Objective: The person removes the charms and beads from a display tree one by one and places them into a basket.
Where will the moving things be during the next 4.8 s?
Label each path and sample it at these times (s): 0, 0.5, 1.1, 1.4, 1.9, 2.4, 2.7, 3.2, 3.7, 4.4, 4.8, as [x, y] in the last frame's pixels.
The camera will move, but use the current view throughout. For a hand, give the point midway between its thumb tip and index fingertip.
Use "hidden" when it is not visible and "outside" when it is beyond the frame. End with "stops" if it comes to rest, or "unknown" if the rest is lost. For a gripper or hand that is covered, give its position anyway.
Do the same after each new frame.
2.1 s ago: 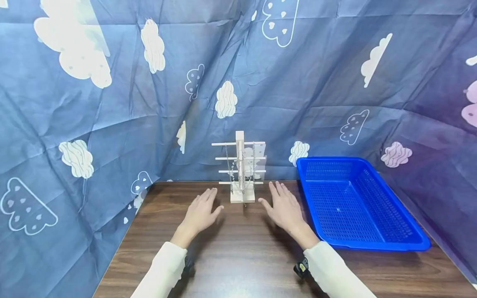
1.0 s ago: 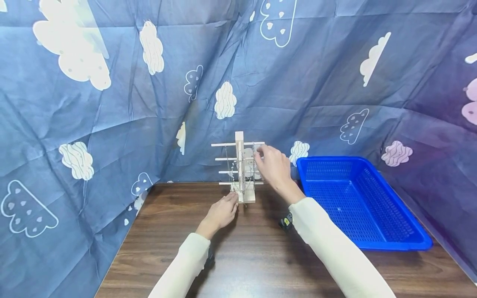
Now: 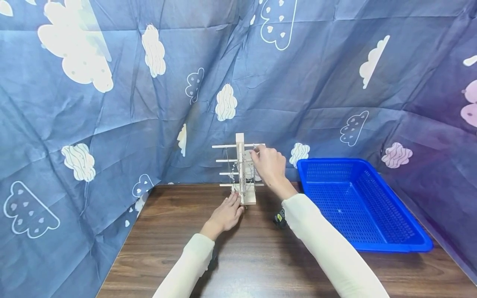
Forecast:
thin silver chain necklace with small charm: [254, 170] [254, 170] [255, 169] [255, 169] [258, 169] [263, 168] [266, 168] [276, 168] [284, 165] [299, 161] [306, 156]
right hand: [260, 150] [261, 148] [264, 147] [264, 146] [266, 145] [273, 144] [276, 143] [284, 142] [293, 138] [310, 130] [318, 126]

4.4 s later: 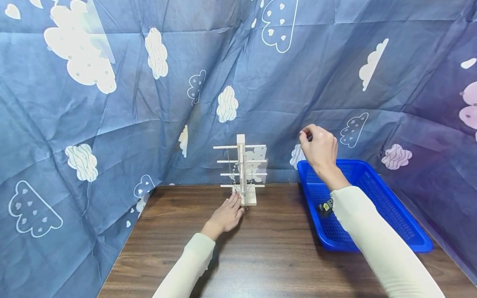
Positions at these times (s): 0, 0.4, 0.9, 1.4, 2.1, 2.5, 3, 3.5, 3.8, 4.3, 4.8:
thin silver chain necklace with small charm: [300, 161] [307, 157] [313, 153] [323, 154] [330, 161] [333, 166] [333, 172] [330, 178] [331, 184] [329, 189] [328, 191]
right hand: [311, 131] [318, 127] [328, 122] [340, 122] [347, 132] [349, 137] [349, 145] [345, 157] [345, 164] [344, 175] [343, 179]

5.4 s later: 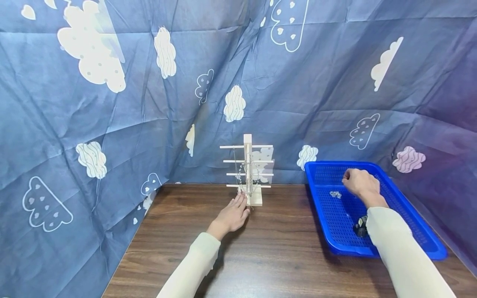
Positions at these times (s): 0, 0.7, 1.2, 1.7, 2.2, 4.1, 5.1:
right hand: [353, 180] [335, 165] [310, 158] [285, 156] [271, 155] [261, 160] [259, 157]

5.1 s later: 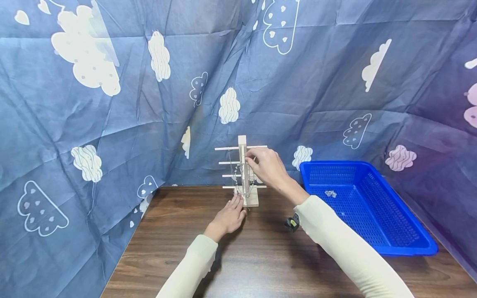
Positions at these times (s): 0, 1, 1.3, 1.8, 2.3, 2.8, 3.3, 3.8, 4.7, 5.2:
silver chain necklace with long pendant: [247, 185] [247, 184] [247, 184] [247, 183] [247, 183] [247, 181] [253, 176] [268, 169] [287, 161] [303, 156]
right hand: [254, 158] [253, 158] [253, 158] [253, 158] [252, 159] [253, 157] [261, 150] [275, 143] [298, 134] [315, 129]

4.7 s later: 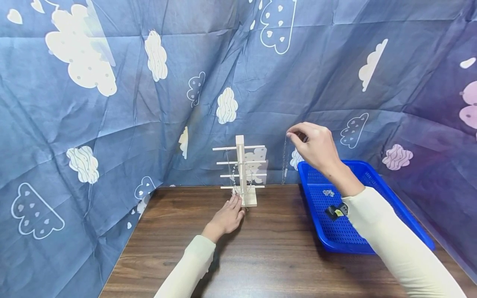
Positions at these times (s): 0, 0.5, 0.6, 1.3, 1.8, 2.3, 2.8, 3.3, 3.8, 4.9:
silver chain necklace with long pendant: [285, 161] [301, 156] [303, 156] [320, 154] [329, 157] [338, 162] [341, 168] [338, 176] [327, 185] [321, 195]
right hand: [296, 133] [313, 129] [316, 128] [335, 125] [345, 128] [355, 135] [356, 143] [352, 153] [340, 164] [333, 183]

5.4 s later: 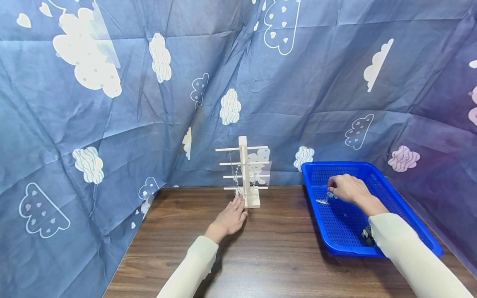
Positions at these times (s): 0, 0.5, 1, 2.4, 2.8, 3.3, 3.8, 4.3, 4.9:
right hand: [337, 189] [336, 189] [335, 187] [291, 172] [277, 171] [263, 168] [258, 167] stops

